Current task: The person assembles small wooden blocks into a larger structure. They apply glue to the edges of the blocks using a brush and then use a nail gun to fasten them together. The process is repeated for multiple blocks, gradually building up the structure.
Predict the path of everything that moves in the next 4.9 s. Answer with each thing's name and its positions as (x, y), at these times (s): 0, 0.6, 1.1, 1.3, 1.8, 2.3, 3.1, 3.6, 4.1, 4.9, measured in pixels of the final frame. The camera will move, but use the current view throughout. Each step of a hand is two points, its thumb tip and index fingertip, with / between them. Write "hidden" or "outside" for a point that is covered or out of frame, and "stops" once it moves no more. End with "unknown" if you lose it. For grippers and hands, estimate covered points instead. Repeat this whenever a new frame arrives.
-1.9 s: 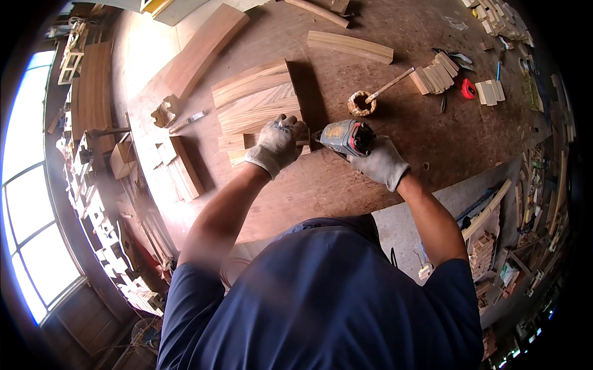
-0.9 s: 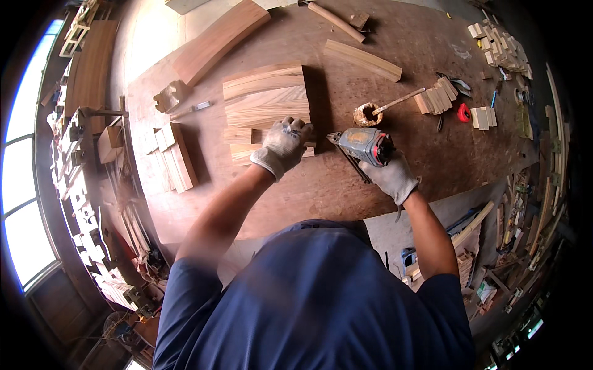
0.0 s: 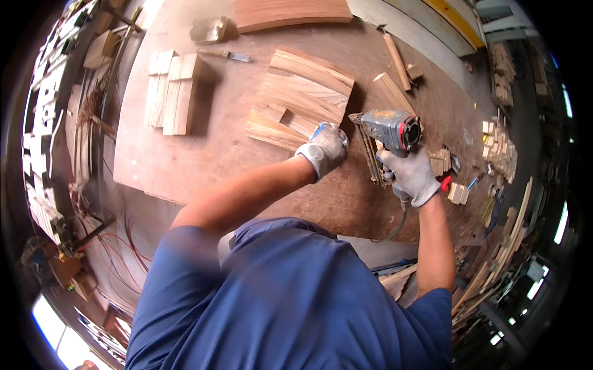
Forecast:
gray and red nail gun: (385, 137) (341, 106) (322, 100) (316, 102) (314, 104) (350, 102) (387, 197) (387, 204) stops
wooden bar with attached end blocks: (292, 122) (300, 124) (300, 123) (300, 124) (301, 123) (300, 123) (320, 149) (310, 164) (314, 160) (315, 157)
left hand: (342, 146)/(336, 143) (346, 154)/(347, 142) (349, 150)/(352, 139) (349, 150)/(353, 137) (351, 149)/(355, 133) (348, 151)/(344, 147) (323, 165)/(321, 142) (313, 163)/(315, 147) (317, 152)/(320, 135) (312, 141)/(315, 117)
right hand: (382, 152)/(385, 150) (347, 125)/(354, 125) (334, 118)/(347, 115) (329, 117)/(345, 116) (330, 117)/(344, 117) (360, 118)/(363, 111) (377, 212)/(395, 199) (350, 194)/(359, 189) (307, 184)/(314, 173) (310, 185)/(321, 172)

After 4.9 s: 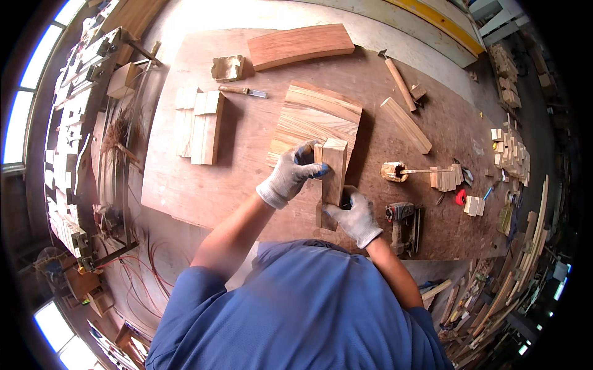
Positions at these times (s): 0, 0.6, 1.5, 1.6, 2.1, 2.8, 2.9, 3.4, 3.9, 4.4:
wooden bar with attached end blocks: (331, 182) (301, 172) (222, 130) stops
plain wooden bar: hidden hidden (305, 168) (309, 169) (308, 170) (330, 130) (330, 132) (326, 154) (321, 174) (322, 166)
plain wooden bar: hidden hidden hidden hidden (305, 182) (320, 140) (318, 142) (313, 168) (308, 188) (313, 180)
left hand: (324, 166)/(327, 144) (309, 173)/(307, 172) (265, 144)/(257, 133) (278, 153)/(270, 142) (279, 161)/(267, 149) (318, 99)/(306, 83) (331, 103)/(321, 87) (335, 126)/(325, 112) (331, 153)/(328, 131) (319, 195)/(321, 169)
right hand: (327, 207)/(337, 195) (310, 200)/(312, 188) (336, 199)/(345, 190) (338, 189)/(352, 176) (329, 194)/(338, 179) (335, 170)/(344, 169) (330, 171)/(332, 174) (333, 179)/(326, 179) (333, 202)/(326, 202) (353, 182)/(355, 179)

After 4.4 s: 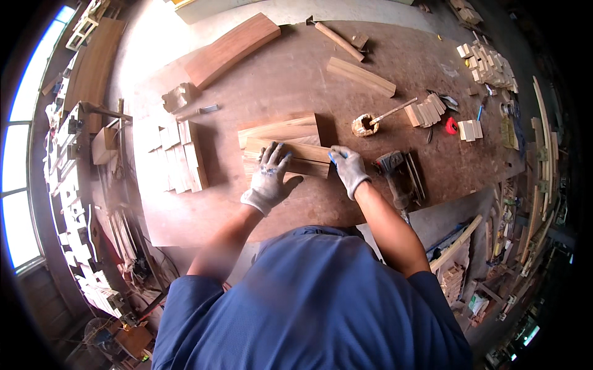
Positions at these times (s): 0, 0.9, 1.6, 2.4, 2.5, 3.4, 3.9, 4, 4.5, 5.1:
gray and red nail gun: (398, 176) (398, 176) (398, 176) (398, 169) (399, 171) (440, 175) stops
plain wooden bar: (289, 149) (289, 142) (289, 142) (289, 142) (289, 142) (289, 142) (286, 144) (284, 142) (282, 121) (282, 121)
plain wooden bar: (287, 166) (289, 165) (287, 169) (289, 163) (289, 163) (290, 164) (293, 156) (293, 156) (293, 156) (296, 152)
bunch of small wooden blocks: (420, 114) (421, 113) (405, 117) (392, 129) stops
small wooden block: hidden hidden hidden (403, 124) (403, 124) (401, 128) (399, 158) (382, 167) (364, 181) (355, 175)
left hand: (298, 177)/(290, 152) (281, 176)/(293, 158) (278, 179)/(287, 161) (289, 169)/(295, 156) (288, 170)/(295, 156) (283, 173)/(292, 155) (294, 153)/(298, 136) (293, 150)/(299, 132) (302, 146)/(303, 125) (298, 162)/(306, 139)
right hand: (330, 152)/(332, 149) (407, 127)/(432, 115) (389, 135)/(411, 109) (387, 178)/(401, 176) (386, 187)/(399, 186) (401, 135)/(403, 131) (403, 173)/(404, 169) (388, 180)/(389, 177) (371, 194)/(370, 192) (363, 187)/(362, 186)

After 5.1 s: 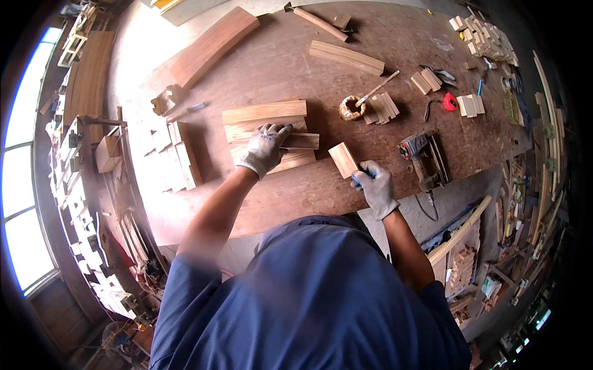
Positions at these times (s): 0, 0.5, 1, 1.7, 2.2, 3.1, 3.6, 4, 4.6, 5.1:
long wooden glue brush: (377, 88) (377, 88) (375, 89) (386, 100) (393, 104) (398, 116) (397, 126) (398, 130) (405, 123) (409, 122)
small wooden block: (344, 160) (347, 162) (330, 132) (329, 124) (328, 122) (342, 124) (339, 119) (338, 119) stops
left hand: (287, 151)/(293, 127) (334, 172)/(345, 152) (322, 125)/(330, 127) (316, 116)/(329, 118) (314, 115)/(328, 117) (329, 112)/(347, 116) (325, 109)/(343, 111) (324, 109)/(342, 112) (323, 108)/(342, 112) (318, 109)/(339, 111)
right hand: (355, 172)/(355, 172) (353, 158)/(353, 161) (363, 91)/(367, 101) (381, 96)/(376, 100) (399, 97)/(391, 100) (418, 113)/(404, 111) (413, 123)/(401, 121) (411, 126)/(400, 123) (420, 122)/(409, 119) (422, 123)/(413, 118)

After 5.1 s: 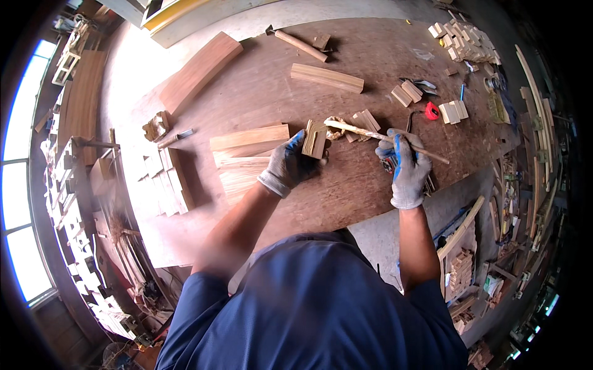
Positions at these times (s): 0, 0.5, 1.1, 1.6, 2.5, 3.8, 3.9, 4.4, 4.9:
gray and red nail gun: (428, 181) (428, 181) (428, 181) (428, 181) (428, 181) (428, 181) (428, 181) (409, 161) (402, 161)
long wooden glue brush: (385, 139) (373, 168) (369, 157) (359, 166) (348, 184) (355, 106) stops
small wooden block: (315, 140) (311, 135) (310, 133) (306, 130) (305, 129) (293, 164) stops
left hand: (300, 132)/(320, 132) (299, 130)/(314, 129) (294, 127)/(313, 127) (289, 126)/(308, 123) (289, 124)/(309, 124) (286, 173)/(293, 155) (287, 173)/(294, 155) (291, 173)/(296, 153) (291, 169)/(293, 158)
right hand: (399, 138)/(390, 134) (381, 168)/(376, 166) (376, 165)/(369, 157) (369, 173)/(360, 167) (360, 186)/(349, 180) (363, 186)/(366, 181) (364, 187)/(367, 181) (393, 185)/(408, 166) (395, 179)/(406, 164)

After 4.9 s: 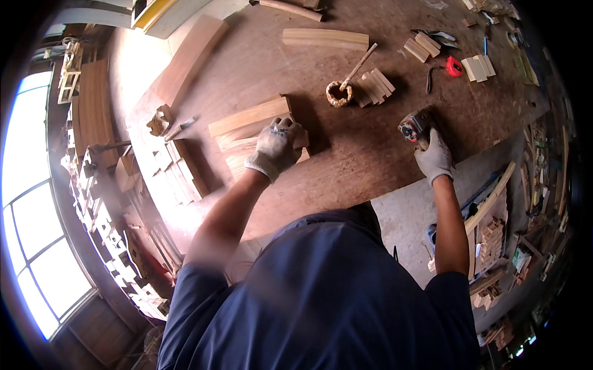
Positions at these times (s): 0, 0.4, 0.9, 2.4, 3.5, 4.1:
gray and red nail gun: (420, 129) (368, 138) (337, 139) (326, 149) (181, 160) (177, 170)
left hand: (298, 144)/(298, 132) (299, 149)/(298, 128) (297, 148)/(301, 131) (298, 148)/(301, 130) (329, 134)/(326, 122) (309, 110)/(308, 90)
right hand: (418, 146)/(429, 128) (374, 156)/(373, 144) (350, 156)/(352, 150) (352, 156)/(353, 142) (274, 122)/(285, 108) (263, 126)/(276, 111)

